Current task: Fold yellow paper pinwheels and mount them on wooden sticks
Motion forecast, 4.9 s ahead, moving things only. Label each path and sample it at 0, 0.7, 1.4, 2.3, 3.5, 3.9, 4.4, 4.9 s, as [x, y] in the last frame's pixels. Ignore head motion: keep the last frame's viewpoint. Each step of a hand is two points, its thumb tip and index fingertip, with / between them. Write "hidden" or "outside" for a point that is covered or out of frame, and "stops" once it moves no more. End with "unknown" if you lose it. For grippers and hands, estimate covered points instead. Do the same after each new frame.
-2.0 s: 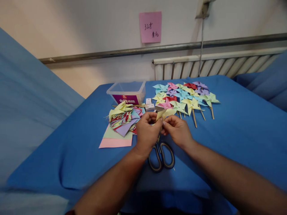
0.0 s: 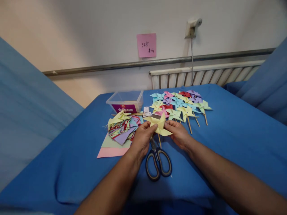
yellow paper pinwheel on a wooden stick: [160, 125] [162, 129] [160, 130] [157, 125] [157, 122] [156, 122] [154, 121] [160, 124]
left hand: [160, 125]/[158, 123] [164, 126]/[163, 126] [165, 128]/[161, 129] [158, 125]/[154, 126] [156, 121]/[157, 122] [157, 122]/[155, 120] [157, 121]/[155, 119] [162, 125]/[160, 123]
right hand: [163, 123]/[162, 126] [167, 120]/[166, 123] [165, 123]/[161, 120] [160, 129]/[165, 117] [155, 135]/[159, 136] [154, 137]/[159, 137] [156, 136]/[159, 138] [158, 131]/[159, 129]

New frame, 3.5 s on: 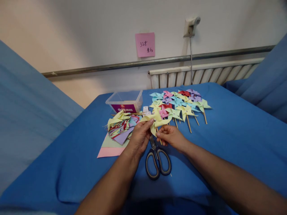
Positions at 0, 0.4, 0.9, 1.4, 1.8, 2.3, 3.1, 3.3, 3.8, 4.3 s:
yellow paper pinwheel on a wooden stick: [156, 122] [155, 122] [154, 120] [159, 124] [158, 125] [155, 124] [157, 125] [156, 124] [157, 124] [191, 109]
left hand: [155, 120]/[156, 121] [156, 121]/[154, 120] [156, 121]/[154, 118] [161, 125]/[159, 122] [160, 124]/[157, 122] [156, 123]/[154, 120] [158, 123]/[157, 120] [157, 123]/[156, 120] [158, 124]/[156, 120] [162, 124]/[160, 122]
right hand: [154, 134]/[159, 136] [153, 137]/[158, 136] [155, 135]/[158, 137] [157, 130]/[158, 129] [161, 126]/[162, 128] [155, 135]/[160, 137] [154, 136]/[158, 138] [154, 136]/[158, 136] [155, 135]/[159, 135] [194, 117]/[193, 122]

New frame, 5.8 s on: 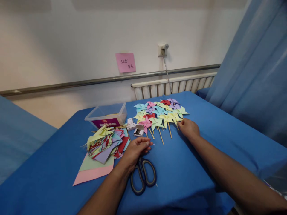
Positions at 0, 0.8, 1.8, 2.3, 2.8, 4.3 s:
yellow paper square with diagonal cuts: [100, 134] [100, 134] [105, 136] [99, 138] [92, 141] [146, 136]
left hand: [151, 142]/[151, 140] [122, 130]/[122, 129] [105, 140]/[105, 139] unknown
right hand: [179, 122]/[181, 127] [151, 130]/[155, 135] [144, 143]/[148, 146] [144, 145]/[147, 148] [143, 148]/[147, 150] [148, 133]/[146, 131]

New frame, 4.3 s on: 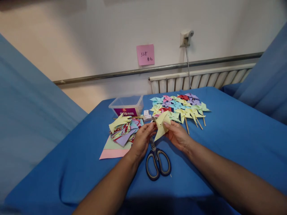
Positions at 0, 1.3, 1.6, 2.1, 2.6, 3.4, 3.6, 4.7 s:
yellow paper square with diagonal cuts: [162, 124] [154, 128] [153, 130] [155, 130] [154, 130] [150, 126] [150, 125] [154, 128]
left hand: [153, 124]/[156, 124] [151, 126]/[149, 125] [153, 128]/[154, 125] [153, 127]/[154, 126] [154, 129]/[156, 125] [149, 126]/[151, 120] [148, 126]/[150, 120] [156, 130]/[156, 126]
right hand: [163, 123]/[161, 121] [160, 128]/[157, 129] [159, 129]/[157, 130] [160, 128]/[159, 130] [159, 128]/[159, 129] [157, 135]/[154, 132] [155, 135]/[154, 134] [158, 134]/[159, 137]

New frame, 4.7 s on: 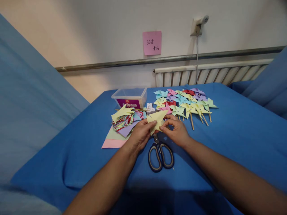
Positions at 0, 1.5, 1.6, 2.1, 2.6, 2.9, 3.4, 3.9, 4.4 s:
yellow paper square with diagonal cuts: [157, 120] [160, 126] [161, 129] [163, 131] [165, 118] [162, 123] [161, 123] [158, 122] [155, 121]
left hand: [160, 123]/[160, 118] [163, 129]/[161, 120] [163, 132]/[161, 122] [162, 135]/[161, 120] [159, 120]/[159, 123] [163, 126]/[159, 127] [162, 126]/[158, 127] [158, 123]/[156, 124] [155, 122]/[156, 118]
right hand: [161, 127]/[162, 130] [168, 117]/[173, 111] [167, 118]/[169, 114] [162, 132]/[164, 125] [166, 119]/[170, 115] [163, 122]/[166, 119] [162, 123]/[165, 119] [166, 122]/[169, 113] [159, 134]/[154, 130]

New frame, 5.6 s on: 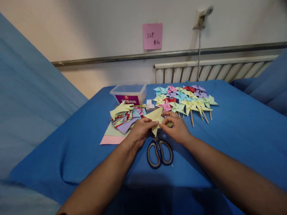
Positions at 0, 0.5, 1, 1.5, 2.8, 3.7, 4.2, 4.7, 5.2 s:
yellow paper square with diagonal cuts: [156, 119] [156, 120] [155, 120] [162, 133] [161, 121] [153, 119] stops
left hand: [161, 123]/[155, 124] [161, 124]/[156, 124] [160, 123]/[156, 125] [160, 134]/[157, 134] [163, 122]/[160, 123] [153, 119]/[155, 113] [158, 121]/[156, 120] [160, 121]/[157, 122] [159, 122]/[156, 124]
right hand: [161, 125]/[163, 128] [161, 125]/[163, 128] [160, 124]/[163, 125] [160, 131]/[162, 124] [161, 119]/[165, 115] [157, 127]/[156, 126] [161, 123]/[162, 126] stops

